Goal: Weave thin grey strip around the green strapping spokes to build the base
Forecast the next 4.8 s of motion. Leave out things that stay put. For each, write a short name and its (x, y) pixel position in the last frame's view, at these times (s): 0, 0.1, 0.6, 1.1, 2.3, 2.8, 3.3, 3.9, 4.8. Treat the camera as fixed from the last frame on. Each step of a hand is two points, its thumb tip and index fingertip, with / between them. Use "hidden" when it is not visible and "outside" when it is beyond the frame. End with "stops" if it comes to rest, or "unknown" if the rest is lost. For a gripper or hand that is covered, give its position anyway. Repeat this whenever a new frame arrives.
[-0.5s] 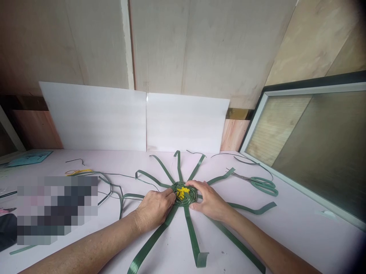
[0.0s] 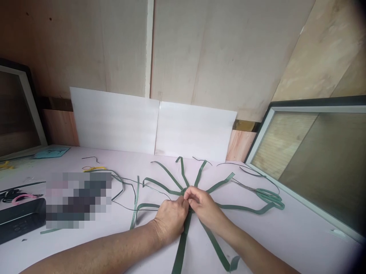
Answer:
green strapping woven base with yellow center: (188, 198) (187, 199) (189, 199) (192, 198) (195, 198) stops
thin grey weaving strip: (133, 209) (132, 206) (138, 178) (142, 174) (160, 192) (173, 199) (174, 200) (172, 193) (152, 180)
left hand: (177, 216)/(184, 209) (178, 214)/(183, 208) (176, 205)/(180, 207) (179, 204)/(177, 208) (158, 202)/(160, 207) (161, 198)/(166, 202) (162, 197)/(168, 201) (164, 200)/(166, 203) (183, 196)/(179, 200)
right hand: (194, 203)/(188, 201) (192, 208)/(188, 207) (189, 210)/(188, 212) (187, 207)/(182, 216) (186, 206)/(181, 215) (188, 206)/(180, 206) (191, 207)/(189, 210) (189, 205)/(183, 207) (192, 206)/(191, 210)

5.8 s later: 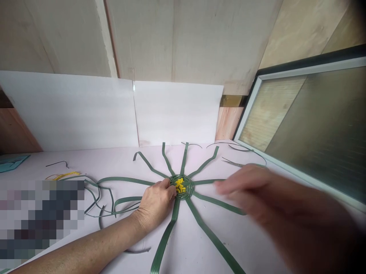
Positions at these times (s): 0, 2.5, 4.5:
thin grey weaving strip: (127, 209) (108, 230) hidden
dark smartphone: (43, 218) (43, 218) (64, 170)
left hand: (169, 194)/(170, 198) outside (87, 154)/(79, 145)

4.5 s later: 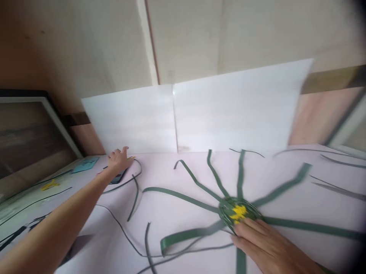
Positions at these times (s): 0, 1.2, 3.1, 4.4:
green strapping woven base with yellow center: hidden (249, 220) (247, 224) (241, 220)
thin grey weaving strip: hidden (204, 251) (178, 271) (215, 248)
dark smartphone: (118, 174) (120, 189) (119, 179) (116, 177)
left hand: (134, 160)/(128, 151) (191, 228)/(190, 232) (113, 191)/(125, 183) (210, 249)/(203, 235)

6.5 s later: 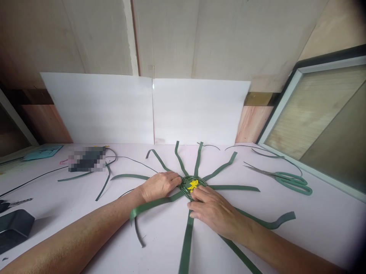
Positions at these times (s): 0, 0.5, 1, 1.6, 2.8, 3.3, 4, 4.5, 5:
green strapping woven base with yellow center: (193, 187) (199, 192) stops
thin grey weaving strip: (143, 165) (143, 184) (139, 189) (138, 188) (135, 171) (124, 167) (82, 239) (101, 219) (152, 162)
left hand: (173, 184)/(176, 188) (179, 201)/(184, 206) (179, 200)/(184, 202) (173, 200)/(180, 204) (178, 195)/(179, 201) (170, 195)/(163, 207) (174, 220)/(172, 236) (173, 201)/(176, 202) (176, 195)/(174, 195)
right hand: (191, 209)/(196, 214) (230, 188)/(218, 188) (197, 202)/(192, 203) (195, 203)/(190, 209) (200, 204)/(190, 212) (198, 204)/(190, 213) (192, 216)/(197, 220) stops

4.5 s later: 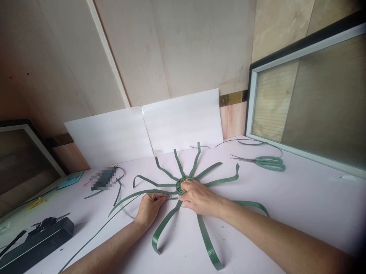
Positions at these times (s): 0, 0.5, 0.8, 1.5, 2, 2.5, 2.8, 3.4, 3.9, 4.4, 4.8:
thin grey weaving strip: (117, 213) (148, 170) (146, 167) (149, 170) (148, 174) (147, 177) (147, 181) (141, 189) (136, 189) (128, 190) (116, 192)
left hand: (167, 196)/(170, 197) (169, 192)/(168, 192) (174, 185)/(171, 184) (174, 187)/(176, 188) (172, 193)/(176, 193) (173, 193)/(174, 193) (167, 197)/(170, 204) (164, 210)/(171, 208) (170, 205)/(174, 210) (175, 205)/(176, 211) (166, 206)/(167, 210)
right hand: (182, 204)/(187, 207) (182, 203)/(186, 206) (183, 203)/(183, 201) (189, 189)/(183, 194) (184, 200)/(180, 203) (185, 200)/(185, 206) (185, 199)/(183, 206) (184, 200)/(182, 206) stops

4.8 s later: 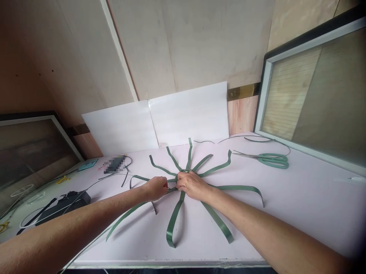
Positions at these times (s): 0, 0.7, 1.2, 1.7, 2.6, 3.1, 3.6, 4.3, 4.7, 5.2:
green strapping woven base with yellow center: (185, 180) (185, 179) (186, 178) (183, 179) (178, 181) (177, 179) (173, 176) (178, 181) stops
thin grey weaving strip: (123, 174) (155, 148) (169, 130) (188, 137) (182, 135) (180, 131) (177, 129) (177, 133) (166, 132) (172, 134)
left hand: (164, 190)/(165, 193) (174, 180)/(175, 183) (176, 176)/(179, 179) (169, 176)/(172, 178) (166, 179)/(169, 181) (165, 178)/(168, 180) (159, 174)/(163, 176) (167, 179)/(169, 181) (166, 177)/(165, 179) (168, 177)/(165, 180)
right hand: (180, 187)/(177, 192) (180, 188)/(180, 192) (187, 184)/(181, 183) (190, 172)/(188, 174) (178, 190)/(177, 170) (180, 184)/(179, 169) (206, 158)/(204, 151) (174, 183)/(171, 183) (174, 184)/(169, 181) (174, 187)/(171, 184)

